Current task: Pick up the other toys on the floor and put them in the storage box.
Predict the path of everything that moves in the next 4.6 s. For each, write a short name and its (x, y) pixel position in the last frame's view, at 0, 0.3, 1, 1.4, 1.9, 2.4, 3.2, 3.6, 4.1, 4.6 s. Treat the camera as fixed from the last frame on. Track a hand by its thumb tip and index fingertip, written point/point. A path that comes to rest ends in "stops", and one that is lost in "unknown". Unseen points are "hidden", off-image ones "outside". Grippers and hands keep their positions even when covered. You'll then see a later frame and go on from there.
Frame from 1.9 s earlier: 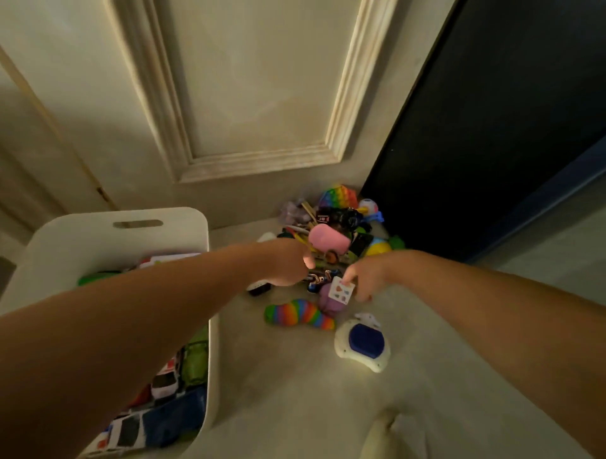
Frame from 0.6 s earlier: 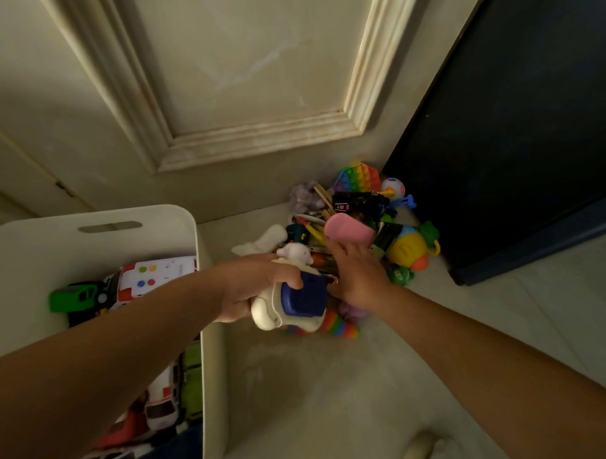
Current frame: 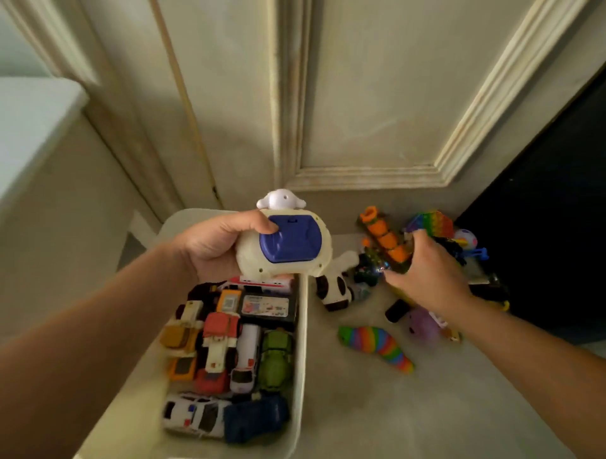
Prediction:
cream and blue handheld game toy: (284, 240) (215, 286) (186, 384) (198, 405) (206, 411) (210, 410) (196, 405) stops
green and orange toy gun with figure: (388, 244) (353, 194) (259, 275) (258, 314) (260, 332) (228, 331) (283, 303) (290, 305) (283, 340) (283, 340)
left hand: (275, 240)/(302, 220) (218, 284)/(241, 261) (148, 429)/(201, 347) (161, 421)/(187, 386) (165, 438)/(194, 398) (170, 448)/(206, 393) (238, 416)/(265, 367) (242, 387)/(258, 364) (273, 284)/(291, 296) (376, 242)/(380, 240)
right hand: (380, 267)/(407, 244) (312, 213)/(351, 172) (218, 251)/(250, 251) (227, 275)/(255, 292) (264, 279)/(243, 299) (187, 323)/(241, 296) (256, 354)/(261, 303) (257, 347)/(268, 310) (351, 266)/(327, 252) (428, 263)/(422, 259)

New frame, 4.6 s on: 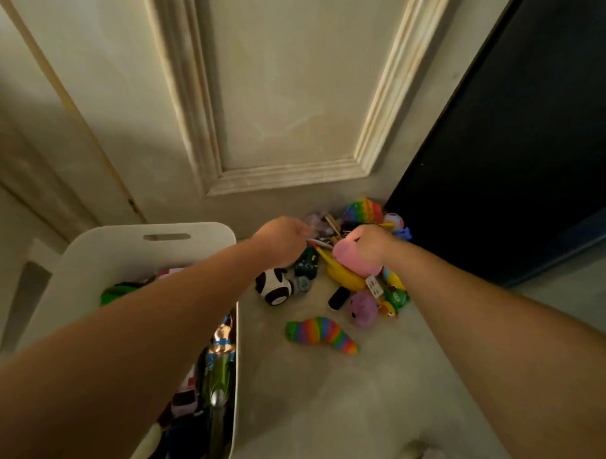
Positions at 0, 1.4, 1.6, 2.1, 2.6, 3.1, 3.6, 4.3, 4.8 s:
pink oblong handheld game: (352, 257) (278, 230) (278, 226) (276, 228) (279, 231) (276, 226) (263, 208) (79, 195) (103, 281)
white and navy bubble gun: (276, 285) (276, 285) (265, 279) (297, 265) (307, 220) (303, 205) (292, 189) (38, 225) (56, 300)
black toy car: (364, 234) (364, 234) (364, 234) (364, 234) (364, 234) (383, 236) (347, 249) (212, 299) (164, 410)
left hand: (299, 236)/(305, 234) (293, 219)/(283, 210) (288, 211)/(283, 210) (281, 203)/(281, 210) (288, 206)/(292, 215) (279, 197)/(287, 207) (264, 173)/(276, 185) outside/(44, 195) (28, 278)/(44, 283)
right hand: (352, 249)/(349, 246) (284, 282)/(282, 262) (268, 305)/(267, 266) (279, 253)/(288, 247) (313, 209)/(298, 223) (338, 232)/(346, 202) (341, 220)/(343, 204) (214, 243)/(229, 232) (138, 354)/(173, 343)

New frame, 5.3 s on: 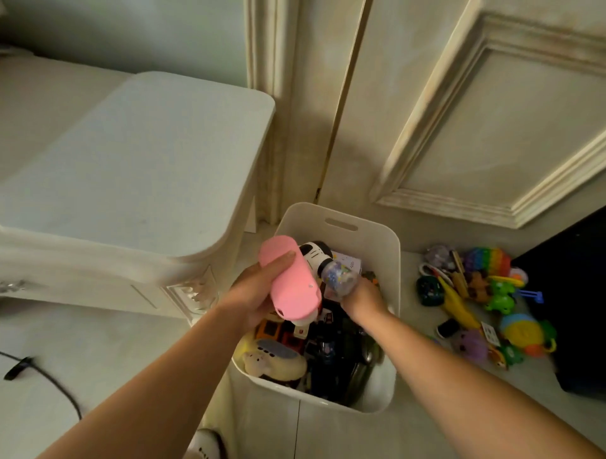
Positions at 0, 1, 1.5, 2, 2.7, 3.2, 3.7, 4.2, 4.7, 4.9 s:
pink oblong handheld game: (290, 278) (280, 318) (286, 323) (284, 316) (320, 344) (289, 384) (275, 382) (285, 389) stops
white and navy bubble gun: (320, 262) (331, 258) (326, 265) (326, 264) (332, 266) stops
left hand: (297, 254)/(289, 262) (279, 296)/(274, 268) (288, 310)/(269, 277) (285, 320)/(268, 278) (283, 373)/(294, 331) (282, 360)/(290, 339) (293, 354)/(296, 341) (439, 265)/(444, 266) (443, 292)/(428, 274) (445, 298)/(431, 278)
right hand: (349, 286)/(339, 282) (334, 269)/(357, 254) (336, 276)/(349, 256) (336, 276)/(348, 254) (336, 344)/(341, 339) (323, 386)/(309, 378) (310, 386)/(307, 384) (457, 285)/(445, 283) (472, 294)/(475, 270) (463, 290)/(469, 267)

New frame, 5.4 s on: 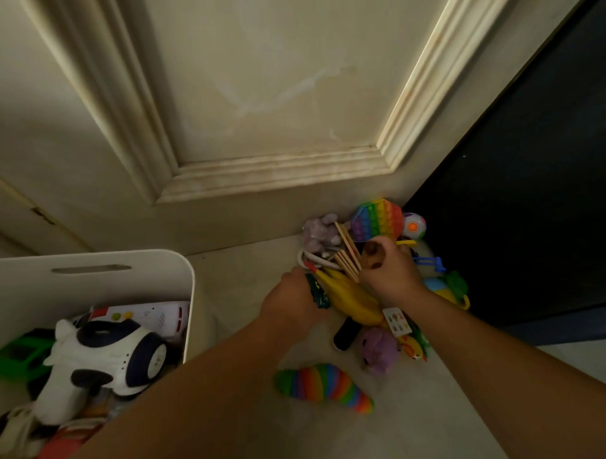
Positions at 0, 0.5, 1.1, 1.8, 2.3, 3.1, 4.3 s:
dark teal round toy: (317, 291) (210, 304) outside outside outside outside outside
brown capybara toy: (373, 255) (295, 269) outside outside outside stops
rainbow slug toy: (324, 384) (324, 384) (324, 384) (324, 384) (324, 384) (324, 384) (335, 391)
left hand: (325, 303)/(310, 279) (202, 341)/(176, 303) outside outside outside outside/(50, 394) (325, 402)/(315, 370)
right hand: (362, 273)/(368, 244) (276, 239)/(260, 222) outside outside outside (58, 425)/(28, 395) (356, 338)/(376, 302)

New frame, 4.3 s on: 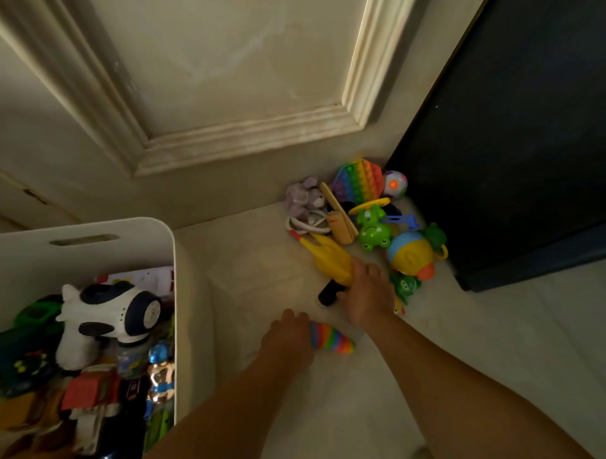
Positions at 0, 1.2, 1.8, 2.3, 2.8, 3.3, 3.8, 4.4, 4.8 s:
rainbow slug toy: (320, 336) outside outside outside outside outside outside outside outside
yellow rubber chicken: (335, 261) (268, 295) (36, 349) (64, 354) (120, 339) (136, 313) (119, 281) (106, 370) (32, 365)
round purple plush with tag: hidden (251, 450) outside outside outside outside outside outside outside
left hand: (311, 345)/(303, 320) outside outside outside outside outside/(59, 415) outside outside outside
right hand: (340, 290)/(358, 258) (246, 303)/(247, 341) outside (34, 411)/(84, 394) (63, 391)/(100, 361) (79, 364)/(116, 316) (65, 342)/(83, 327) (82, 425)/(120, 346) (5, 432)/(39, 344)

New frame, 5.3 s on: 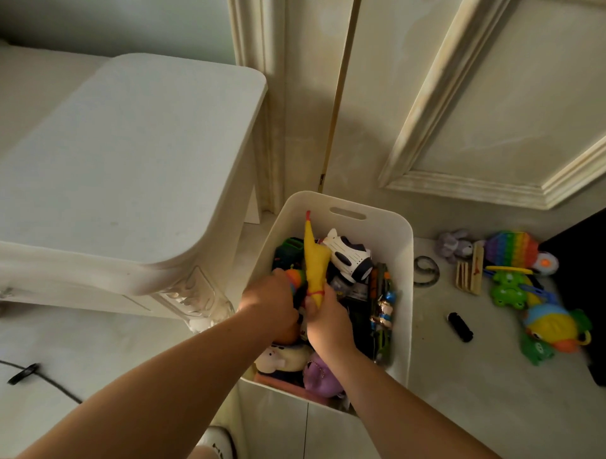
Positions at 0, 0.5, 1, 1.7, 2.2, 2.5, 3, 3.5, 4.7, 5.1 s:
rainbow slug toy: (292, 279) (290, 273) (282, 281) (272, 292) stops
yellow and blue chick rattle: (552, 326) (552, 326) (552, 326) (552, 326) (550, 317) (535, 317) (577, 333) (489, 287) (480, 238) (323, 272)
green frog balance toy with blue arms: (509, 289) (509, 289) (509, 289) (509, 289) (509, 289) (509, 289) (509, 289) (509, 289) (533, 261) (413, 292)
left hand: (293, 307)/(280, 282) (297, 301)/(297, 282) (300, 293)/(298, 276) (445, 300)/(465, 281) (473, 330)/(480, 305) (467, 331)/(467, 308) (478, 322)/(477, 287) (485, 307)/(479, 298) (475, 288)/(460, 300) (339, 315)/(330, 319)
right hand: (309, 294)/(317, 282) (310, 295)/(320, 269) (303, 313)/(309, 277) (479, 314)/(470, 290) (529, 321)/(567, 305) (512, 322)/(555, 312) (552, 326)/(573, 306) (527, 267)/(513, 269) (525, 240)/(533, 245) (400, 270)/(412, 269)

